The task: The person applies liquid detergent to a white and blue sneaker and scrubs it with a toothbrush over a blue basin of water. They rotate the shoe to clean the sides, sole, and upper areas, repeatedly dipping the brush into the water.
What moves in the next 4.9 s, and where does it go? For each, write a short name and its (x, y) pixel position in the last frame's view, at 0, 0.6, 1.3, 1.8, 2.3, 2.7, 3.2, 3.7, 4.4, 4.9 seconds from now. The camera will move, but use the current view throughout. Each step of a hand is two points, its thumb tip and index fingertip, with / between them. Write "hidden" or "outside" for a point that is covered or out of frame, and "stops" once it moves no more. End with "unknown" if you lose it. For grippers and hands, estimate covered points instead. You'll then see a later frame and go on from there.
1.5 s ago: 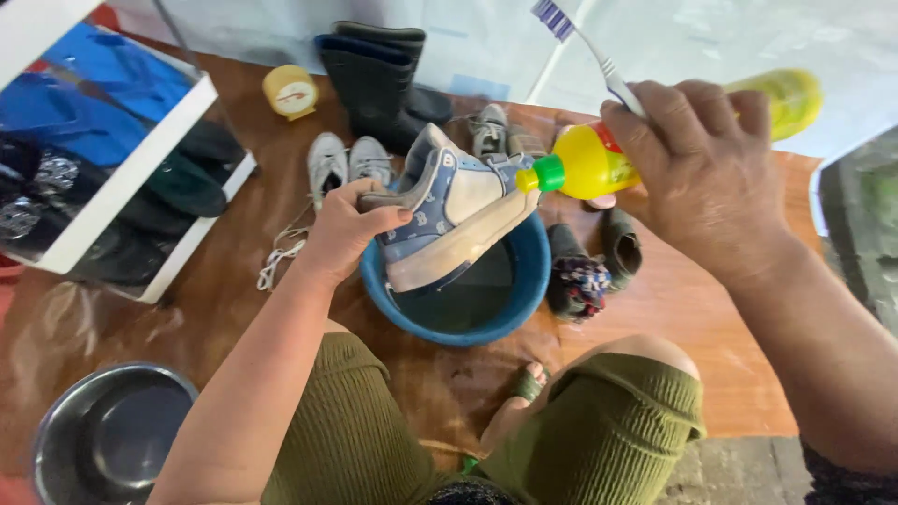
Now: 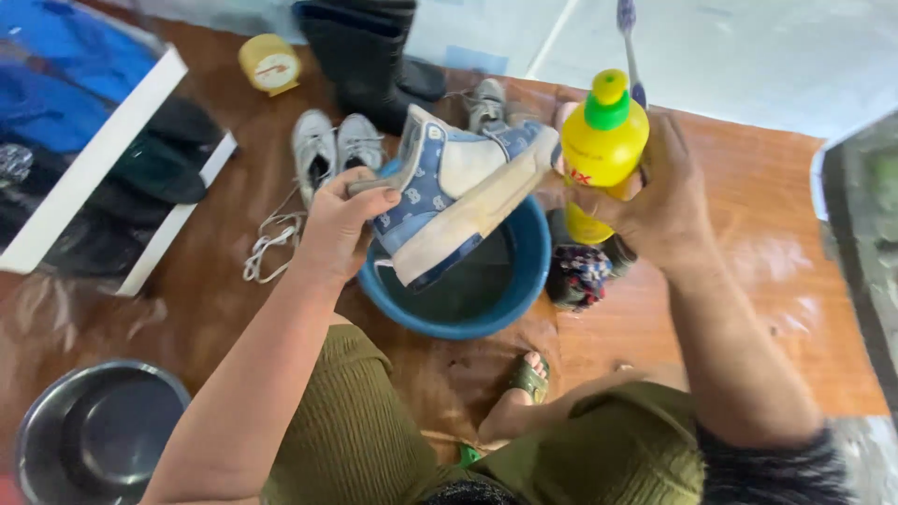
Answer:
white and blue sneaker: (455, 189) (241, 149) (319, 152) (421, 159) (451, 166) (448, 168) (435, 170) (421, 170) (437, 195) (448, 198)
yellow detergent bottle: (600, 154) (308, 295) (318, 299) (318, 299) hidden hidden hidden hidden hidden hidden
white and purple toothbrush: (633, 67) (491, 191) (425, 249) (501, 252) (473, 217) (486, 216) (467, 223) (444, 238) (456, 234) (484, 206)
left hand: (399, 193)/(374, 192) (210, 212)/(180, 237) (290, 180)/(257, 213) (396, 168)/(369, 184) (430, 157)/(399, 169) (420, 145)/(376, 173) (407, 162)/(376, 180) (408, 171)/(382, 183) (417, 185)/(392, 196) (428, 189)/(395, 205)
right hand: (570, 188)/(613, 127) (296, 312)/(313, 265) (411, 262)/(418, 268) (502, 270)/(506, 256) (482, 250)/(480, 226) (494, 241)/(493, 220) (478, 253)/(471, 246) (458, 259)/(449, 240) (467, 247)/(460, 243) (495, 235)/(493, 216)

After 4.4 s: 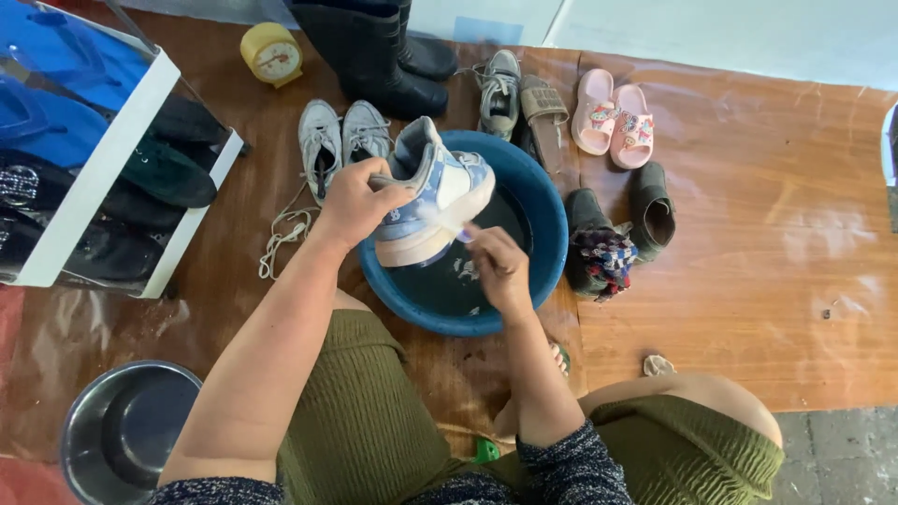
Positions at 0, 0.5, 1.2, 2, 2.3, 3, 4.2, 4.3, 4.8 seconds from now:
white and blue sneaker: (431, 194) (443, 197) (433, 181) (430, 175) (418, 164) (416, 174) (433, 186) (435, 189) (442, 199)
white and purple toothbrush: (457, 231) (487, 200) (487, 206) (501, 198) (462, 208) (481, 200) (484, 203) (483, 206) (483, 211)
left hand: (409, 185)/(384, 197) (421, 189)/(387, 206) (401, 176)/(370, 198) (386, 173)/(361, 188) (377, 162)/(353, 176) (376, 156)/(358, 169) (396, 172)/(370, 195) (404, 175)/(373, 200) (409, 184)/(377, 205)
right hand: (470, 245)/(461, 242) (501, 230)/(498, 210) (494, 231)/(490, 217) (511, 233)/(503, 221) (475, 239)/(467, 233) (495, 234)/(494, 215) stops

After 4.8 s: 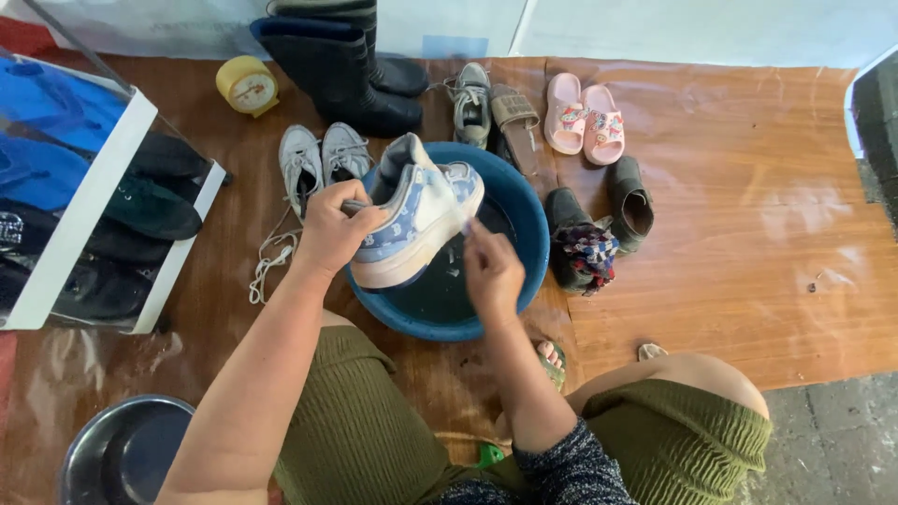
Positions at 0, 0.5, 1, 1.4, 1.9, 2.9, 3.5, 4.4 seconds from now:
white and blue sneaker: (417, 210) (437, 215) (444, 217) (436, 225) (413, 198) (411, 208) (417, 234) (400, 206)
white and purple toothbrush: (460, 219) (512, 210) (504, 208) (506, 214) (452, 222) (447, 228) (483, 213) (478, 219)
left hand: (383, 199)/(354, 222) (403, 208)/(362, 230) (415, 261)/(409, 211) (398, 194)/(430, 205) (367, 161)/(423, 194) (352, 164)/(415, 204) (430, 214)/(411, 210) (404, 216)/(391, 221)
right hand: (472, 243)/(470, 222) (508, 219)/(489, 237) (483, 234)/(480, 254) (492, 235)/(473, 254) (472, 241)/(466, 230) (466, 242)/(462, 233) (499, 231)/(496, 227) (490, 229)/(489, 230)

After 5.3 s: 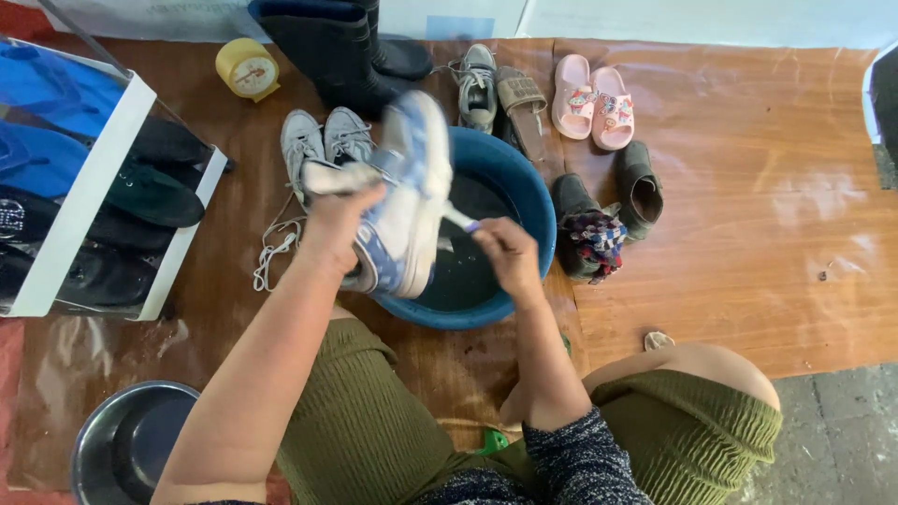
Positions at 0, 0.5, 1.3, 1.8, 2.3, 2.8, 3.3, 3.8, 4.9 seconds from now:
white and blue sneaker: (403, 196) (356, 170) (392, 176) (420, 183) (418, 171) (419, 170) (412, 143) (409, 132) (426, 167)
white and purple toothbrush: (460, 219) (501, 226) (434, 186) (464, 183) (455, 203) (454, 208) (465, 212) (468, 230) (476, 170)
left hand: (410, 186)/(380, 188) (342, 166)/(336, 172) (380, 139)/(388, 170) (408, 145)/(414, 177) (409, 137)/(410, 171) (405, 137)/(417, 169) (386, 120)/(396, 149) (377, 104)/(378, 127) (400, 134)/(407, 161)
right hand: (471, 232)/(474, 233) (502, 248)/(505, 231) (468, 200)/(451, 186) (493, 185)/(478, 179) (482, 196)/(468, 192) (480, 204)/(466, 200) (489, 209)/(476, 206) (486, 228)/(476, 228) (505, 173)/(492, 165)

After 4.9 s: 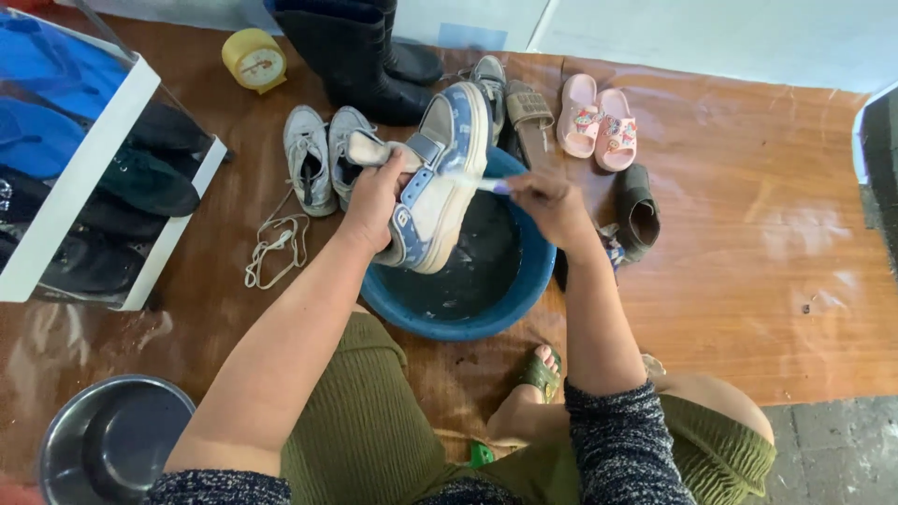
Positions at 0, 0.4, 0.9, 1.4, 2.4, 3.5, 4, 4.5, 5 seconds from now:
white and blue sneaker: (436, 178) (439, 180) (428, 175) (401, 148) (427, 168) (437, 175) (441, 166) (428, 152) (396, 146)
white and purple toothbrush: (484, 184) (504, 157) (503, 159) (484, 239) (493, 198) (487, 167) (480, 176) (489, 174) (488, 262)
left hand: (413, 143)/(416, 170) (419, 142)/(417, 166) (401, 133)/(405, 157) (366, 109)/(366, 129) (393, 131)/(407, 152) (404, 134)/(402, 153) (403, 133)/(401, 149) (386, 123)/(395, 136) (360, 107)/(359, 127)
right hand: (512, 189)/(500, 180) (531, 168)/(521, 162) (527, 167)/(524, 163) (503, 245)/(502, 242) (518, 198)/(508, 190) (508, 178)/(501, 171) (499, 182)/(492, 172) (516, 179)/(503, 171) (505, 262)/(508, 259)

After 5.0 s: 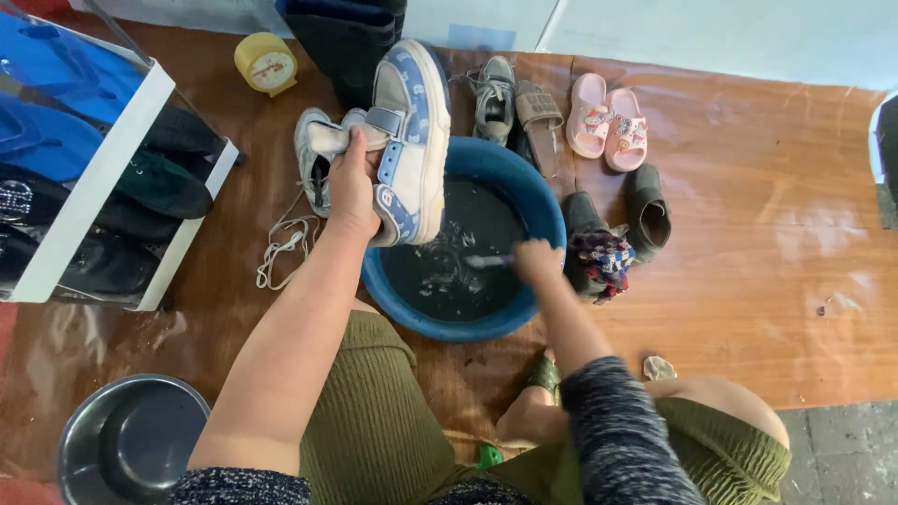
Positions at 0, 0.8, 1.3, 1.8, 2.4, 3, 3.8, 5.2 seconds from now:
white and blue sneaker: (406, 144) (439, 161) (430, 152) (429, 141) (432, 145) (415, 140) (431, 152) (414, 144)
white and purple toothbrush: (497, 261) (480, 159) (469, 181) (451, 207) (495, 177) (482, 264) (494, 215) (494, 233)
left hand: (370, 106)/(369, 126) (400, 126)/(410, 141) (389, 124)/(402, 132) (383, 119)/(396, 124) (379, 128)/(398, 128) (370, 108)/(380, 121) (375, 129)/(408, 136) (378, 107)/(388, 128)
right hand: (513, 261)/(517, 258) (514, 163)/(503, 155) (503, 181)/(486, 171) (485, 189)/(469, 190) (521, 174)/(513, 172) (502, 263)/(500, 264) (524, 209)/(512, 204) (517, 235)/(513, 231)

